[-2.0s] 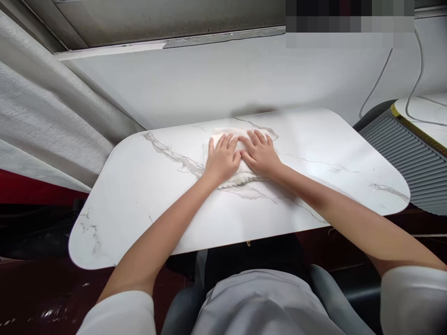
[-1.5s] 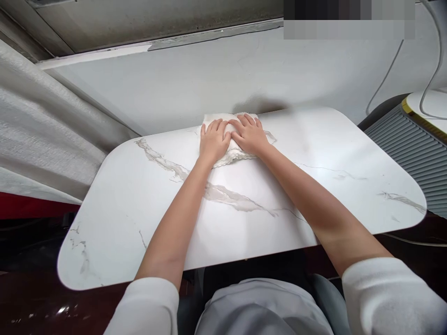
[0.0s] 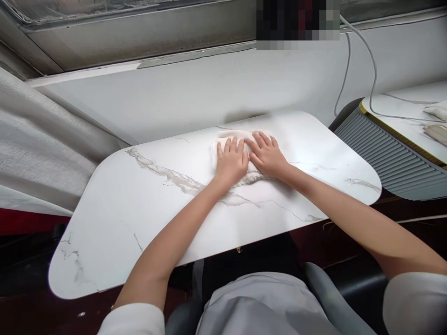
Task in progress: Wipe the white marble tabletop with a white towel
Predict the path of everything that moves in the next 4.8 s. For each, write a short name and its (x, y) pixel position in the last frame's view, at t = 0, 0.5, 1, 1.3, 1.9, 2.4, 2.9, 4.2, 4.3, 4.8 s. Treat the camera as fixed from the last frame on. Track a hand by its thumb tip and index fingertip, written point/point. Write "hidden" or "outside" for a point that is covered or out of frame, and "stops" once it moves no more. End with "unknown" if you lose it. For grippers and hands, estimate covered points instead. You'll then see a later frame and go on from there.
white towel: (244, 157) (265, 201) (295, 197) (275, 166) (258, 133) (264, 131) (283, 138) (348, 187) (345, 183) (330, 158)
left hand: (245, 152)/(242, 140) (272, 198)/(263, 177) (304, 196)/(296, 174) (282, 159)/(277, 145) (254, 122)/(251, 116) (261, 119)/(256, 114) (284, 130)/(276, 122) (359, 186)/(345, 163) (358, 181)/(345, 160) (337, 153)/(329, 139)
right hand: (249, 152)/(244, 140) (271, 195)/(259, 175) (304, 189)/(288, 169) (283, 155)/(275, 144) (259, 123)/(255, 116) (266, 119)/(261, 111) (288, 129)/(282, 120) (358, 179)/(344, 159) (358, 174)/(343, 155) (338, 148)/(327, 135)

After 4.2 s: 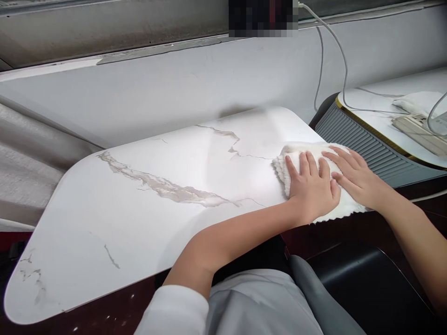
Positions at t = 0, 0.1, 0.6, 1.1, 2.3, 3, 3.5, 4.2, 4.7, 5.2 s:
white towel: (323, 181) (321, 177) (307, 153) (282, 129) (288, 132) (320, 175) (298, 193) (267, 166) (250, 137) (237, 133)
left hand: (332, 180)/(320, 158) (331, 175)/(320, 154) (313, 148)/(306, 134) (286, 122)/(283, 114) (292, 129)/(286, 117) (331, 177)/(320, 155) (314, 197)/(301, 172) (268, 148)/(266, 138) (252, 122)/(250, 116) (235, 117)/(234, 113)
right hand: (332, 172)/(319, 153) (331, 168)/(318, 150) (314, 143)/(304, 131) (288, 120)/(282, 110) (294, 126)/(290, 114) (334, 170)/(325, 152) (312, 189)/(305, 164) (271, 153)/(266, 138) (255, 127)/(256, 112) (240, 120)/(241, 108)

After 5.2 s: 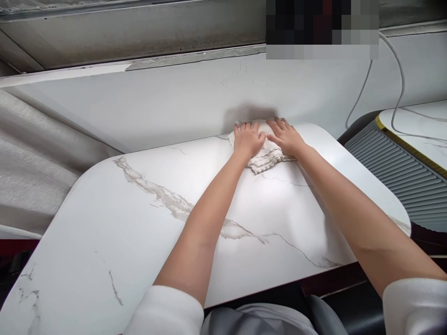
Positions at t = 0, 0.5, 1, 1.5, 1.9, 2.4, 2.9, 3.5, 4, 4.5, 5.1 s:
white towel: (261, 147) (256, 145) (259, 166) (278, 236) (260, 260) (242, 212) (232, 166) (223, 151) (210, 152) (207, 177) (197, 278)
left hand: (261, 131)/(259, 126) (254, 132)/(252, 126) (259, 153)/(255, 141) (284, 221)/(273, 193) (266, 242)/(259, 211) (243, 198)/(243, 176) (228, 151)/(227, 140) (216, 135)/(219, 130) (203, 138)/(208, 133) (203, 161)/(204, 151) (195, 255)/(198, 224)
right hand: (266, 135)/(266, 121) (259, 135)/(260, 122) (265, 156)/(264, 140) (288, 224)/(286, 192) (270, 243)/(271, 209) (246, 202)/(241, 172) (232, 154)/(230, 141) (223, 138)/(223, 129) (211, 140)/(211, 133) (210, 165)/(210, 150) (202, 263)/(197, 226)

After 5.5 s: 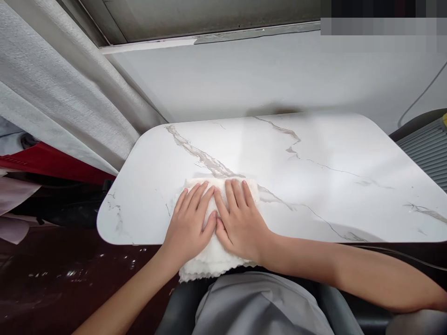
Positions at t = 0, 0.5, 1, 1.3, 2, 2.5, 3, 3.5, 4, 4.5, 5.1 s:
white towel: (217, 228) (211, 181) (213, 147) (213, 139) (207, 133) (198, 146) (187, 194) (159, 219) (161, 188) (180, 152) (182, 138)
left hand: (212, 211)/(216, 188) (208, 167)/(213, 155) (210, 134)/(213, 127) (208, 126)/(211, 120) (200, 120)/(205, 117) (190, 135)/(194, 130) (179, 179)/(184, 172) (149, 202)/(155, 192) (152, 170)/(159, 161) (173, 137)/(172, 131) (176, 123)/(175, 119)
right hand: (214, 220)/(215, 190) (212, 173)/(213, 154) (217, 134)/(213, 129) (216, 126)/(212, 122) (211, 121)/(209, 117) (199, 137)/(199, 129) (187, 185)/(187, 167) (152, 215)/(151, 193) (155, 178)/(156, 166) (184, 143)/(188, 133) (186, 127)/(191, 121)

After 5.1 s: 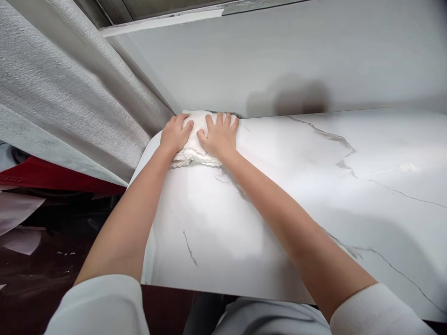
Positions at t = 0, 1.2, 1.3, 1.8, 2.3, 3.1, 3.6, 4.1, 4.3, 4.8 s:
white towel: (198, 140) (174, 159) (171, 164) (159, 193) (158, 219) (152, 250) (164, 203) (186, 152) (195, 142) (212, 137)
left hand: (192, 122)/(190, 117) (164, 142)/(166, 133) (163, 146)/(165, 137) (151, 173)/(154, 160) (144, 195)/(146, 178) (128, 226)/(131, 209) (158, 187)/(160, 172) (182, 137)/(182, 130) (189, 127)/(189, 121) (208, 121)/(206, 114)
right hand: (204, 129)/(209, 120) (173, 155)/(181, 137) (172, 160)/(180, 141) (160, 190)/(169, 166) (152, 219)/(160, 190) (140, 259)/(142, 224) (161, 195)/(161, 176) (188, 143)/(188, 131) (197, 132)/(197, 121) (216, 128)/(217, 118)

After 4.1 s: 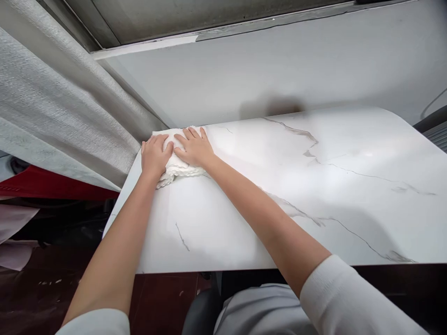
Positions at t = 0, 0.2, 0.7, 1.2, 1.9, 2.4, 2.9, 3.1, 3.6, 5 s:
white towel: (175, 156) (184, 147) (199, 141) (201, 168) (204, 248) (228, 229) (221, 166) (224, 152) (236, 135) (270, 216)
left hand: (170, 143)/(170, 136) (177, 133)/(176, 128) (194, 127)/(193, 121) (195, 155)/(194, 143) (196, 229)/(190, 203) (220, 210)/(213, 189) (214, 150)/(214, 141) (216, 138)/(214, 131) (229, 120)/(228, 116) (268, 202)/(262, 178)
right hand: (176, 147)/(176, 137) (184, 137)/(184, 128) (201, 132)/(202, 124) (202, 161)/(204, 145) (202, 245)/(201, 210) (226, 226)/(223, 196) (221, 152)/(220, 145) (225, 139)/(221, 134) (239, 119)/(234, 118) (271, 201)/(258, 182)

